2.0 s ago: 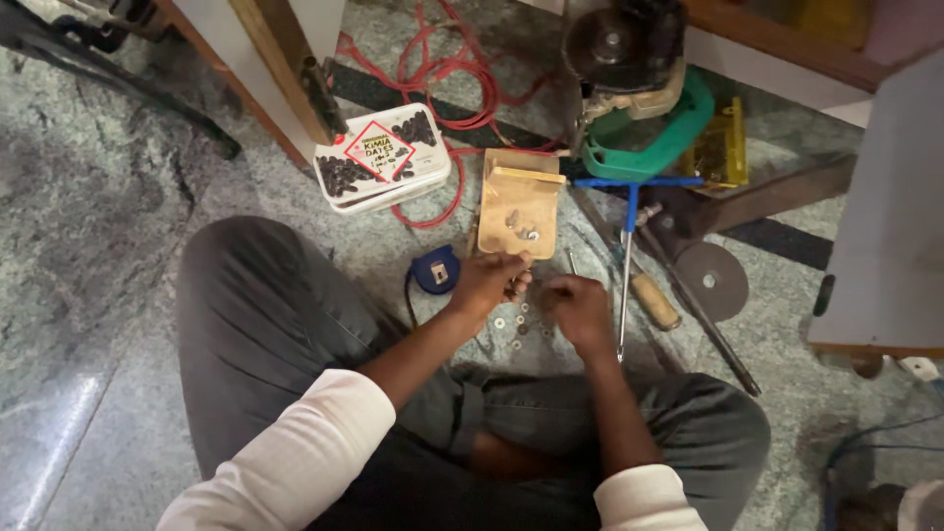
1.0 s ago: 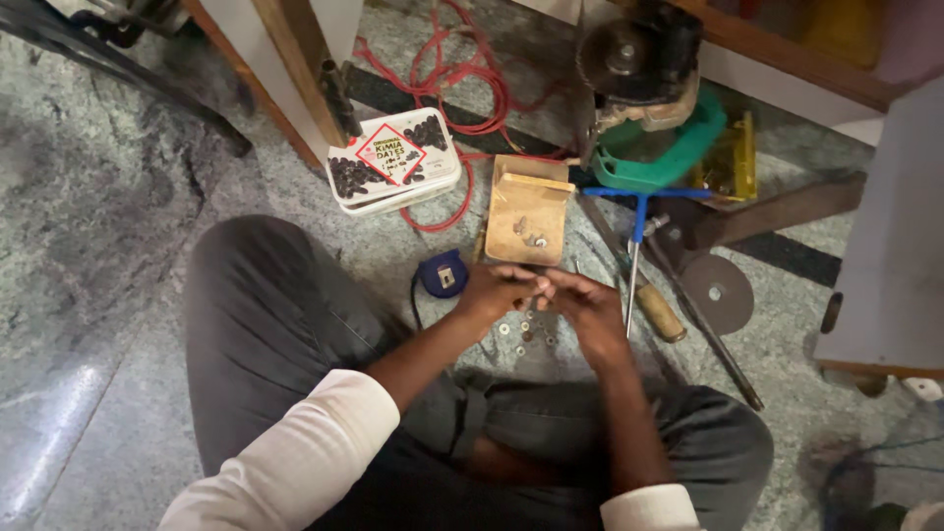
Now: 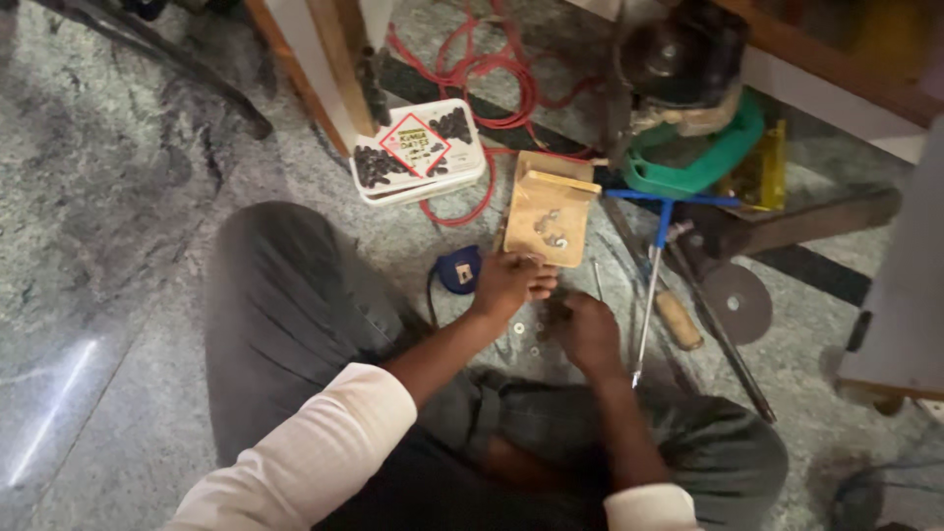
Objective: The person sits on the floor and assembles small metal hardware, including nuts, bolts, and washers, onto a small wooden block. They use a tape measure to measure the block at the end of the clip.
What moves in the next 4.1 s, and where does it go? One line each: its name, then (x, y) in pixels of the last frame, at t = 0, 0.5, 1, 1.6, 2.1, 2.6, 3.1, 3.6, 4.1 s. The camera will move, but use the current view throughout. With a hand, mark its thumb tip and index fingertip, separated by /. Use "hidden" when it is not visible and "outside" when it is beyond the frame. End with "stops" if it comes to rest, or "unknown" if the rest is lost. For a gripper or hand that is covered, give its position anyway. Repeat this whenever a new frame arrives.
handful of small screws: (543, 309) (547, 310) (540, 307) (526, 300) (534, 299) (540, 300) (546, 301) (541, 305) (536, 308)
small metal washer: (562, 247) (562, 224) stops
small metal washer: hidden (569, 293) (563, 293) (555, 285) (574, 227) stops
left hand: (539, 264)/(543, 265) (554, 298)/(552, 303) (547, 295)/(547, 301) (540, 280)/(546, 288) (534, 272)/(546, 275) (550, 275)/(554, 286) (554, 285)/(558, 294) (546, 294)/(546, 300) (545, 296)/(549, 295)
right hand: (562, 312)/(564, 305) (574, 296)/(572, 290) (573, 298)/(565, 290) (562, 299)/(560, 287) (569, 237)/(569, 232) (656, 285)/(657, 276) (662, 346)/(660, 332) (674, 312)/(680, 294) (558, 334)/(562, 331)

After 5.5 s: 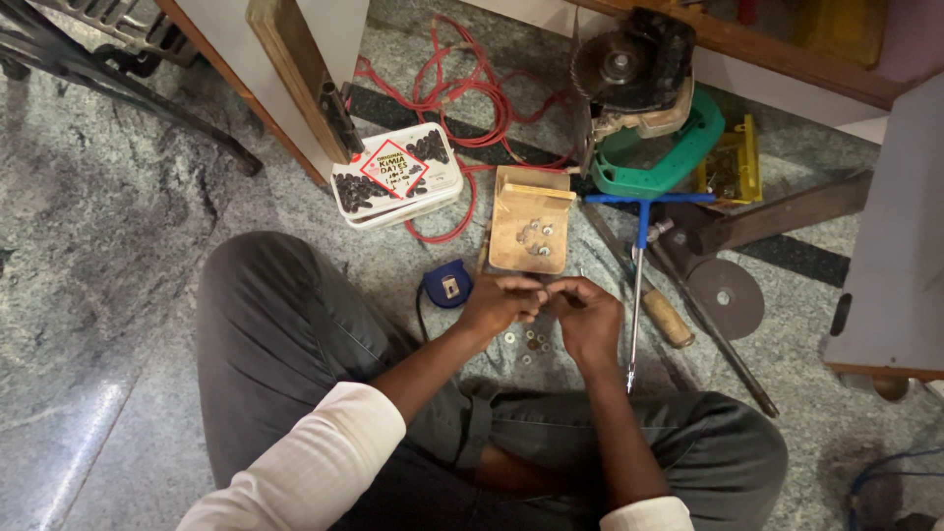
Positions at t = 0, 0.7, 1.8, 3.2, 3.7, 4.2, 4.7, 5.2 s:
handful of small screws: hidden hidden (523, 291) (528, 315) (522, 313) (525, 304) stops
small metal washer: (547, 292) (566, 246) (560, 242) stops
small metal washer: hidden hidden hidden (556, 296) (547, 292) (551, 289) (515, 219) (519, 219)
left hand: (541, 297)/(541, 290) (523, 276)/(536, 275) (526, 272)/(540, 272) (545, 301)/(550, 296) (542, 300)/(543, 298) (538, 286)/(544, 290) stops
right hand: (552, 294)/(551, 287) (566, 249)/(562, 241) (536, 331)/(539, 325) (565, 294)/(563, 287) (556, 297)/(552, 289) (554, 284)/(553, 278) (528, 218)/(521, 209) (566, 316)/(561, 308)

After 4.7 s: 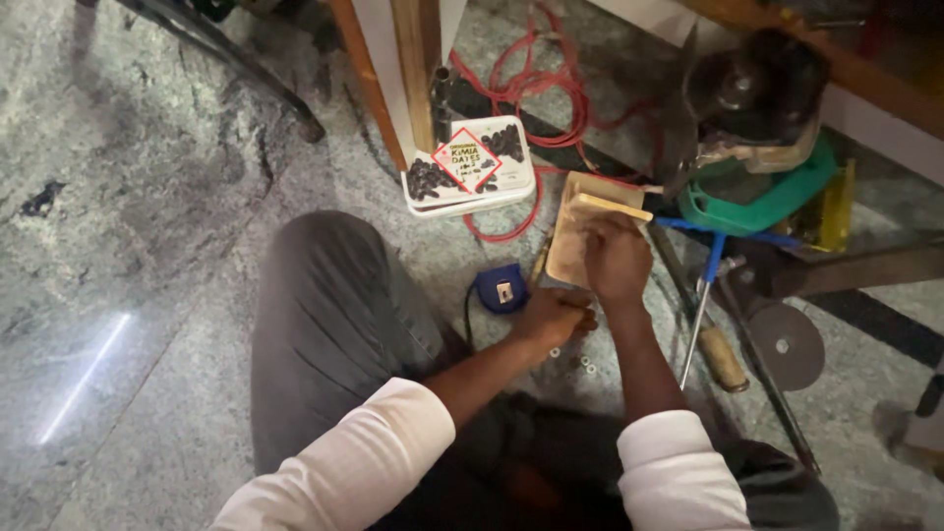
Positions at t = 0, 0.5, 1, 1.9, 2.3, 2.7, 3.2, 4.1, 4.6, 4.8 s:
handful of small screws: (574, 322) (574, 322) (574, 322) (576, 336) (576, 341) (577, 343) (574, 346) hidden hidden (573, 341)
small metal washer: hidden hidden hidden (592, 324) (602, 323) (601, 321) (598, 321) (590, 322) (608, 326) (626, 322)
left hand: (582, 314)/(590, 305) (589, 311)/(593, 301) (587, 314)/(592, 309) (585, 332)/(589, 326) (592, 328)/(596, 321) (602, 328)/(602, 325) (601, 329)/(600, 328) (591, 329)/(589, 322) (585, 315)/(588, 308) (586, 317)/(590, 322)
right hand: (601, 237)/(595, 225) (622, 345)/(617, 335) (575, 367)/(590, 365) (614, 337)/(613, 327) (628, 334)/(624, 324) (622, 331)/(621, 322) (613, 335)/(610, 326) (605, 342)/(601, 328) (617, 336)/(618, 325) (644, 321)/(643, 313)

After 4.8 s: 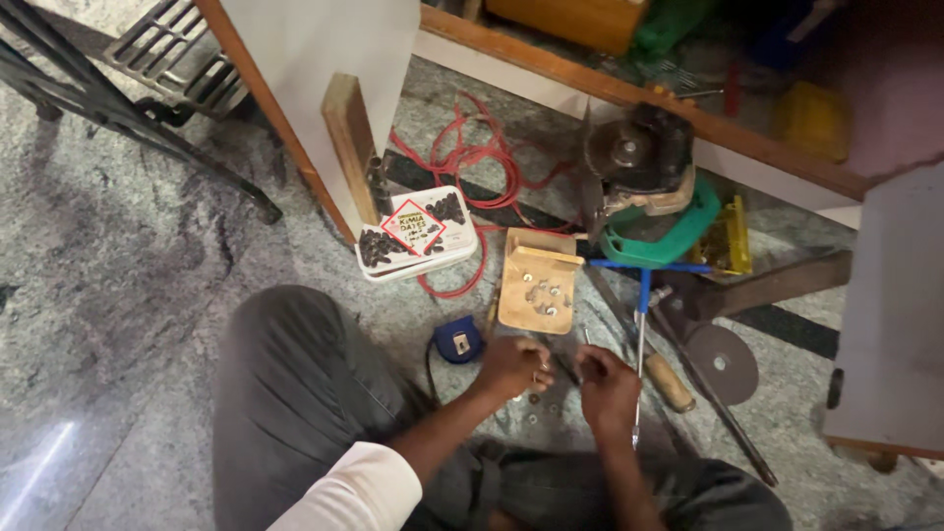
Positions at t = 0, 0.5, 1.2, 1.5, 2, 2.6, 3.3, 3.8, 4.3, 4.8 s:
small metal washer: (581, 354) (570, 285) (545, 281) stops
small metal washer: hidden hidden hidden hidden (565, 363) (557, 360) (574, 353) (541, 291) (525, 295) (525, 295)
left hand: (544, 353)/(548, 358) (556, 366)/(553, 374) (548, 349)/(545, 359) (550, 357)/(543, 361) (553, 374)/(554, 374) (559, 377)/(558, 377) (547, 363)/(550, 365) (547, 377)/(554, 379) (546, 352)/(548, 350) (543, 353)/(545, 355)
right hand: (591, 349)/(589, 341) (567, 279)/(567, 269) (613, 351)/(609, 343) (564, 422)/(567, 415) (575, 369)/(573, 360) (572, 370)/(569, 358) (572, 344)/(569, 333) (547, 304)/(543, 293) (564, 400)/(551, 389) (553, 387)/(553, 380)

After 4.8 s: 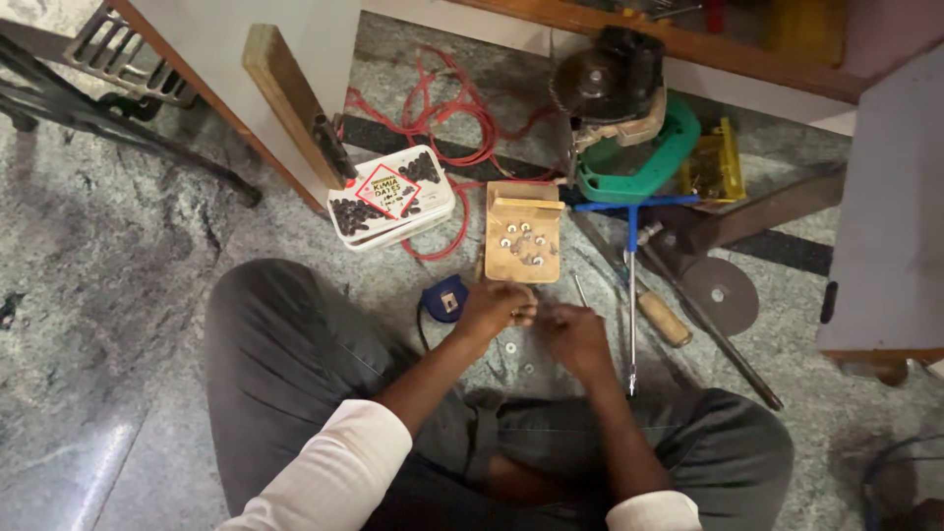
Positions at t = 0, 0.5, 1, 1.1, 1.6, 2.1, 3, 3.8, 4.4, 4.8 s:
small metal washer: (543, 313) (542, 305) (542, 299) (541, 298) (543, 268) (509, 259) stops
small metal washer: (527, 369) (527, 369) (527, 369) (527, 369) hidden hidden (563, 300) (556, 297) (538, 279) (526, 268)
small metal washer: (510, 348) (510, 348) (510, 348) (510, 348) (510, 348) (510, 348) (510, 348) (510, 348) (510, 348) (528, 331)
left hand: (528, 296)/(531, 298) (543, 307)/(542, 311) (541, 300)/(540, 302) (541, 298)/(539, 303) (542, 325)/(544, 332) (542, 312)/(543, 312) (542, 301)/(547, 297) (534, 299)/(543, 303) (531, 305)/(531, 305) (512, 278)/(513, 266)
right hand: (544, 329)/(543, 323) (556, 303)/(551, 297) (551, 304)/(545, 298) (550, 305)/(543, 299) (539, 272)/(535, 264) (559, 282)/(558, 275) (571, 310)/(567, 298) (556, 289)/(553, 282) (560, 285)/(556, 279) (534, 346)/(532, 339)

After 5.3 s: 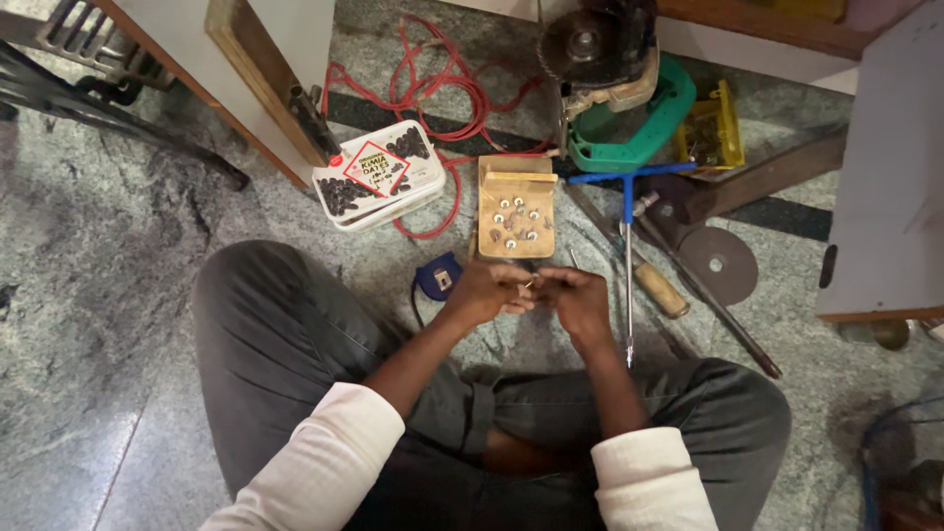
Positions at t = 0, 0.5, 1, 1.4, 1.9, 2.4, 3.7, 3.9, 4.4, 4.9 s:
blue tape measure: (438, 277) (438, 277) (438, 277) (438, 277) (438, 277) (438, 277) (438, 277) (438, 277) (438, 277) (475, 265)
small metal washer: (534, 282) (530, 279) (551, 271) (543, 236) (534, 237) stops
left hand: (520, 287)/(528, 278) (531, 282)/(523, 281) (527, 303)/(519, 296) (525, 326)/(511, 313) (515, 331)/(509, 321) (513, 328)/(509, 317) (518, 331)/(512, 324) (503, 300)/(502, 292) (448, 279)/(437, 224) (484, 282)/(485, 253)
right hand: (540, 284)/(535, 274) (534, 289)/(529, 280) (550, 268)/(552, 261) (561, 240)/(559, 228) (544, 350)/(547, 343) (524, 343)/(522, 339) (533, 333)/(540, 335) (568, 303)/(561, 299) (586, 285)/(588, 280) (543, 265)/(543, 256)

